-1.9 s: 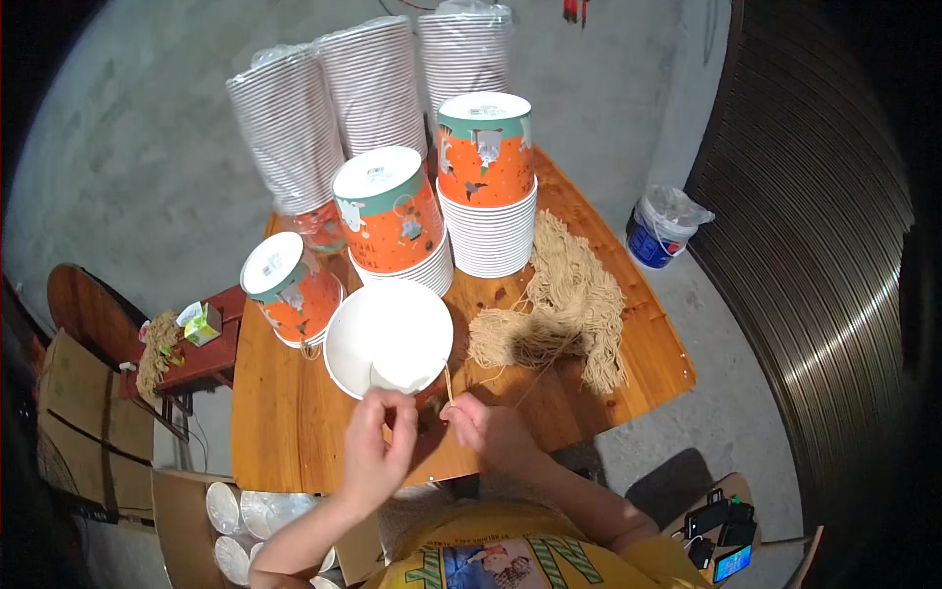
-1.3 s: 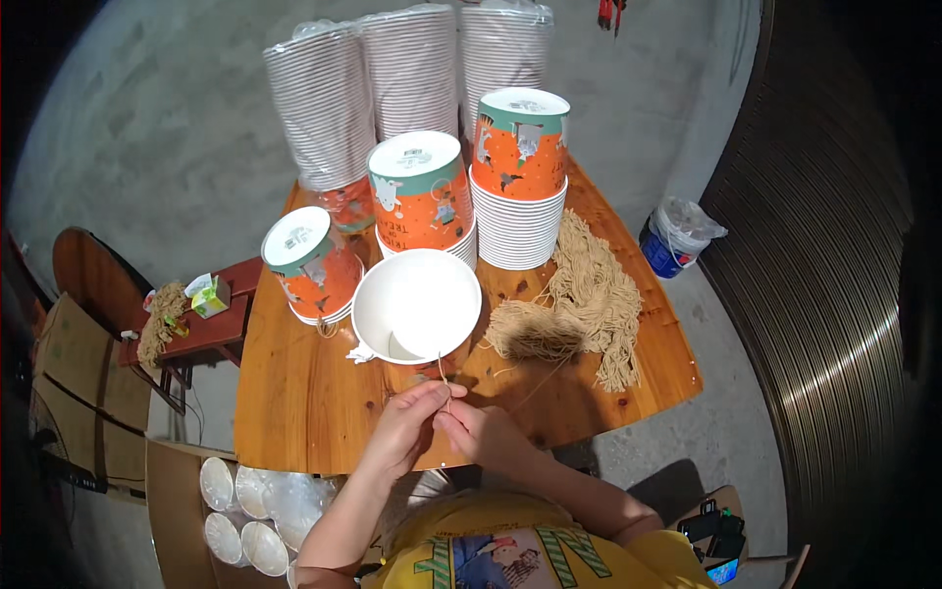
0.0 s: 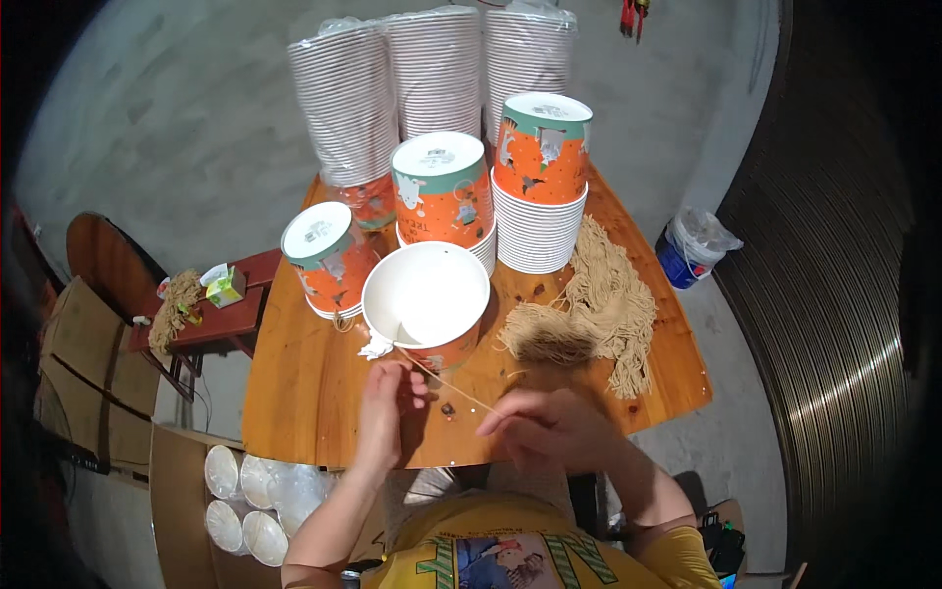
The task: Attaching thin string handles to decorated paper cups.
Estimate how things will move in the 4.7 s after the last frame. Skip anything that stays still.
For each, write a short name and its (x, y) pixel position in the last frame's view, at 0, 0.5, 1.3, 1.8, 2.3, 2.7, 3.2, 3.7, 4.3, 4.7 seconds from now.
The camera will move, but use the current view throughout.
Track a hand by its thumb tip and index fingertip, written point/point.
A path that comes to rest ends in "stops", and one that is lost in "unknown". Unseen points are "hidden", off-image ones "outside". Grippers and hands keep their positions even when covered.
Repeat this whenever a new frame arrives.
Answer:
orange decorated paper cup: (425, 302) (427, 289) (407, 347) (417, 342) (416, 342) (414, 344) (413, 343) (409, 343) (411, 334) (405, 336)
thin tan string handle: (449, 384) (407, 326) (433, 309) (469, 306) (481, 340) (452, 308) (454, 308) (441, 309) (435, 311) (429, 319)
left hand: (393, 363)/(409, 367) (452, 369)/(437, 355) (494, 395)/(463, 331) (457, 386)/(454, 374) (450, 380)/(444, 366) (428, 396)/(432, 385) (429, 396)/(433, 386) (439, 396)/(436, 394) (445, 367)/(447, 345) (457, 369)/(459, 356)
right hand: (502, 429)/(483, 434) (454, 324)/(423, 351) (492, 284)/(481, 299) (504, 324)/(507, 311) (483, 409)/(489, 407) (465, 425)/(474, 427) (461, 417)/(472, 421) (455, 410)/(465, 408) (460, 373)/(463, 369) (463, 365)/(463, 358)

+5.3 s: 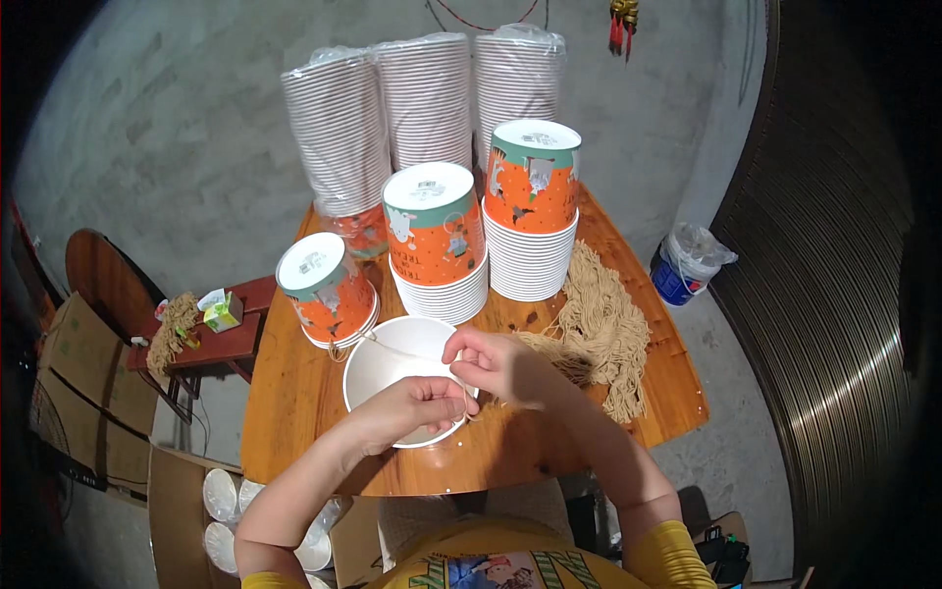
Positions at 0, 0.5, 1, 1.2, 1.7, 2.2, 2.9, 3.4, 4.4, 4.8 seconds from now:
thin tan string handle: (425, 361) (440, 358) (423, 358) (420, 358) (408, 352) (401, 354) (418, 368) (401, 357) (395, 352) (404, 358)
left hand: (467, 405)/(473, 409) (462, 395)/(469, 400) (464, 397)/(469, 395) (453, 399)/(461, 387) (447, 404)/(455, 386) (449, 412)/(466, 389) (449, 417)/(442, 409) (453, 413)/(450, 384) (451, 407)/(445, 373) (454, 412)/(453, 379)
right hand: (458, 371)/(454, 363) (477, 406)/(478, 399) (458, 420)/(462, 414) (463, 415)/(464, 409) (465, 412)/(468, 400) (467, 405)/(473, 405) (462, 418)/(476, 416) (466, 407)/(471, 406) (470, 401)/(473, 409) (467, 405)/(470, 401)

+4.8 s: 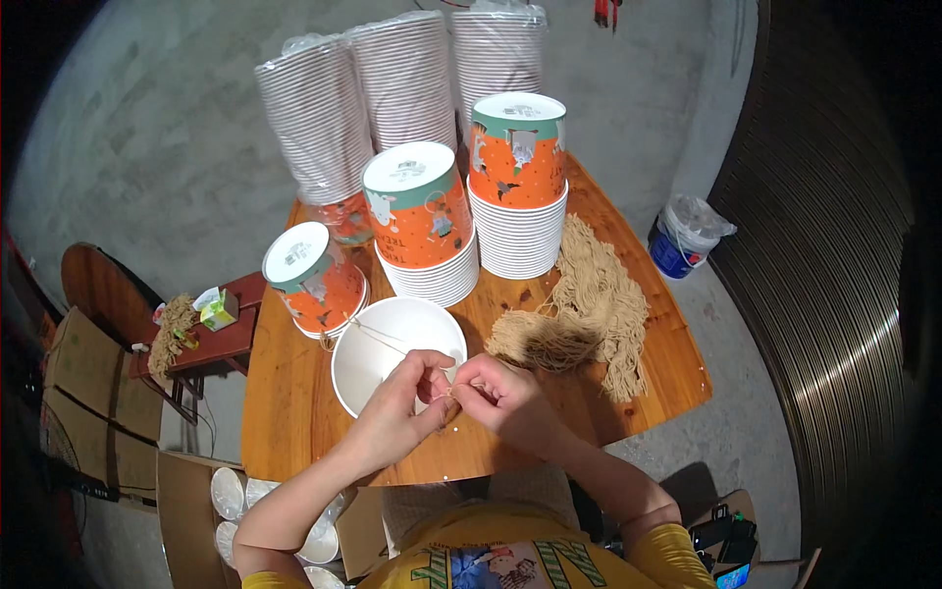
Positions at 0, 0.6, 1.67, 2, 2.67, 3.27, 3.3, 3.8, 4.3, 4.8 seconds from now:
orange decorated paper cup: (396, 352) (400, 354) (398, 343) (403, 341) (454, 324) (428, 329) (425, 328) (430, 327) (306, 313) (281, 235)
thin tan string handle: (391, 345) (404, 348) (426, 343) (427, 339) (483, 333) (448, 341) (445, 340) (481, 307) hidden hidden
left hand: (446, 398)/(443, 364) (445, 396)/(442, 393) (418, 407)/(406, 394) (440, 420)/(435, 414) (424, 395)/(434, 396) (410, 384)/(417, 392) (408, 383)/(414, 392) (384, 382)/(388, 385) (218, 353)/(244, 296) (211, 251)/(245, 240)
right hand: (459, 390)/(462, 386) (472, 393)/(477, 387) (465, 419)/(459, 404) (454, 418)/(445, 403) (451, 432)/(450, 417) (449, 438)/(437, 426) (450, 437)/(435, 424) (488, 367)/(475, 345) (388, 252)/(397, 271) (339, 212)/(335, 222)

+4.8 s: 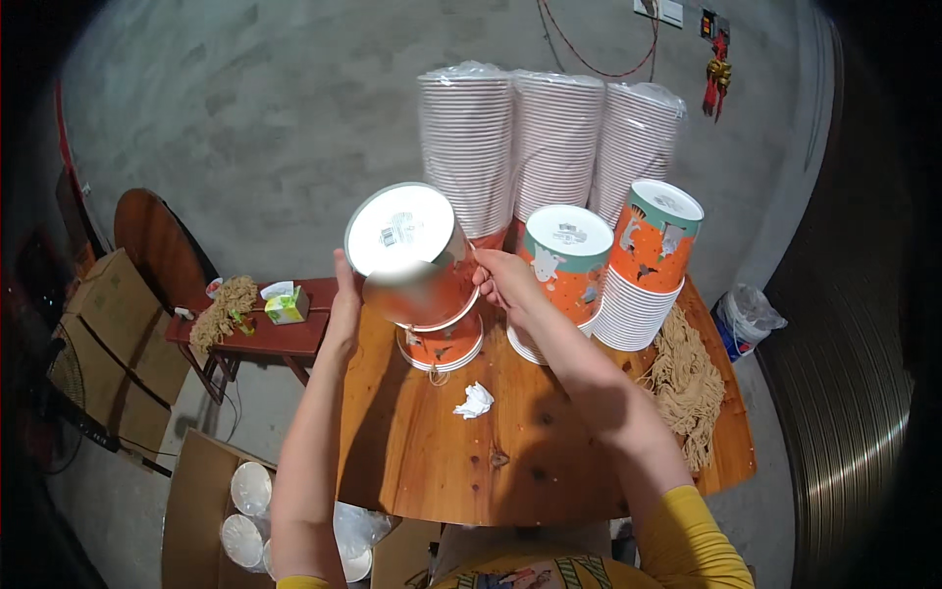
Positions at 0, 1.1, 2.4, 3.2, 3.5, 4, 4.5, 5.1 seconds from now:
orange decorated paper cup: (414, 258) (426, 298) (430, 310) (430, 310) (430, 310) (430, 310) (430, 310) (422, 299)
orange decorated paper cup: (564, 262) (564, 262) (564, 262) (564, 262) (561, 265) (564, 244) (569, 271) (566, 410)
left hand: (334, 253)/(363, 249) (380, 291)/(390, 296) (372, 344)/(373, 340) (375, 346)/(375, 336) (420, 346)/(383, 325) (401, 349)/(387, 335) (404, 331)/(359, 307) (421, 311)/(378, 280)
right hand: (479, 251)/(469, 260) (476, 271)/(466, 285) (516, 267)/(533, 223) (474, 344)/(475, 310) (539, 261)/(550, 225) (545, 228)/(543, 208) (565, 331)/(557, 284) (560, 447)/(556, 420)

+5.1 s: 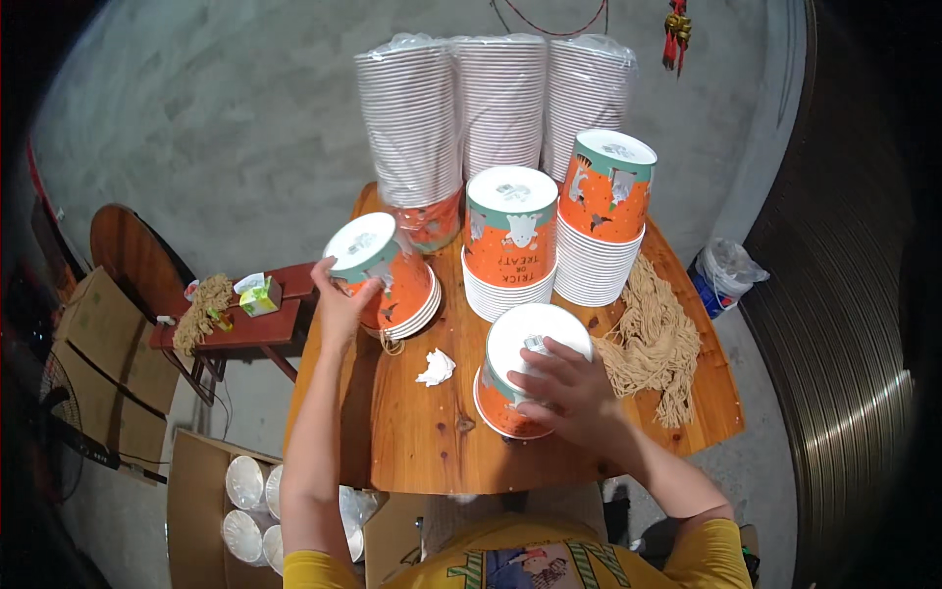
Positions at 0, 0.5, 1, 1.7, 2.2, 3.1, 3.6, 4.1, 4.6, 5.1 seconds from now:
orange decorated paper cup: (378, 269) (326, 255) (325, 255) (337, 266) (332, 299) (341, 272) (353, 274) (361, 283) (365, 283) (368, 288)
short stack of orange cups with handles: (402, 311) (369, 278) (369, 283) (402, 304) (390, 338) (382, 339) (382, 338) (383, 333) stops
orange decorated paper cup: (530, 370) (508, 384) stops
left hand: (381, 283)/(338, 257) (292, 257)/(270, 258) (285, 260)/(261, 255) (283, 279)/(269, 263) (287, 309)/(276, 296) (330, 289)/(291, 261) (356, 292)/(311, 257) (368, 308)/(319, 265) stops
right hand: (525, 408)/(517, 380) (504, 428)/(493, 400) (507, 431)/(498, 393) (414, 274)/(425, 257) (415, 317)/(421, 323) (414, 328)/(417, 340) (405, 334)/(409, 348) (421, 309)/(425, 322) (451, 295)/(450, 301) (546, 358)/(536, 362)

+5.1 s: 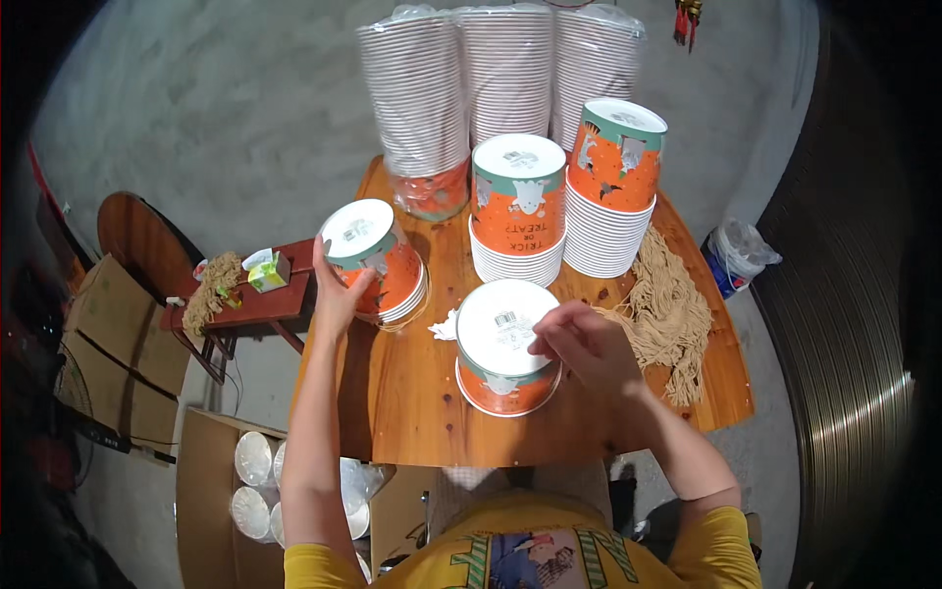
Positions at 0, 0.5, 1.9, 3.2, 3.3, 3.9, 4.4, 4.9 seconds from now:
orange decorated paper cup: (508, 346) (508, 346) (508, 342) (538, 339) (538, 339) (526, 341) (521, 336) (512, 337)
left hand: (372, 271)/(320, 236) (349, 327)/(322, 313) (498, 412)/(452, 357) (597, 380)/(604, 365) (598, 403)/(603, 400) (506, 375)/(453, 310) (452, 316)/(462, 329) (456, 326)/(462, 347)
right hand: (550, 327)/(541, 331) (587, 369)/(589, 348) (519, 380)/(509, 343) (623, 361)/(623, 350) (614, 381)/(613, 370) (578, 308)/(574, 319) (572, 288)/(567, 294) (568, 330)/(559, 333)

